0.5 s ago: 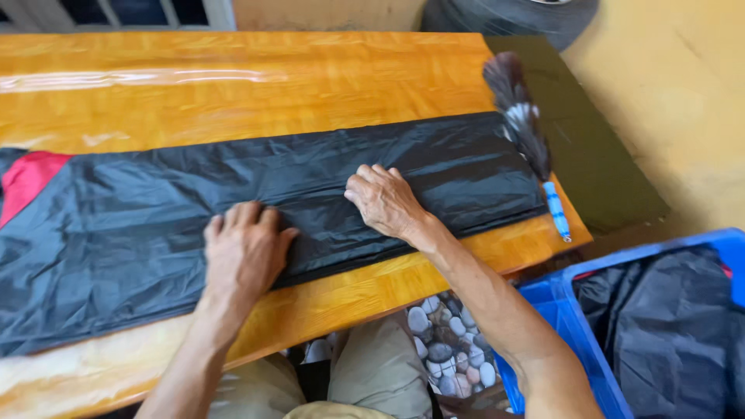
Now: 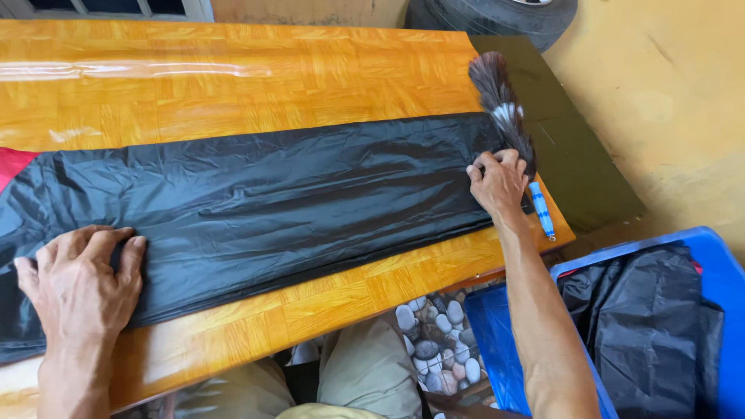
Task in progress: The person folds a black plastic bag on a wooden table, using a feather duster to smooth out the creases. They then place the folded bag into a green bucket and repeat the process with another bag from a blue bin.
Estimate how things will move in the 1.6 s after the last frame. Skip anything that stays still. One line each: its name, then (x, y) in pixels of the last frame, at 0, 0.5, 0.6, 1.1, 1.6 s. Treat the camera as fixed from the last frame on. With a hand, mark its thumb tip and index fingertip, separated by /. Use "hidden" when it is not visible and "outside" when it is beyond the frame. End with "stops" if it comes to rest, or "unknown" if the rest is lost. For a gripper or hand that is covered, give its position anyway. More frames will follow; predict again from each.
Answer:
black plastic bag with red patch: (239, 215) (214, 224) (205, 216) (224, 218) (216, 213)
left hand: (140, 247)/(128, 242) (106, 249)/(95, 243) (100, 255)/(86, 251) (116, 249)/(108, 250) (251, 242)/(236, 235)
right hand: (473, 175)/(480, 175) (456, 173)/(467, 167) (452, 172)/(462, 165) (457, 172)/(465, 169) (456, 175)/(465, 171)

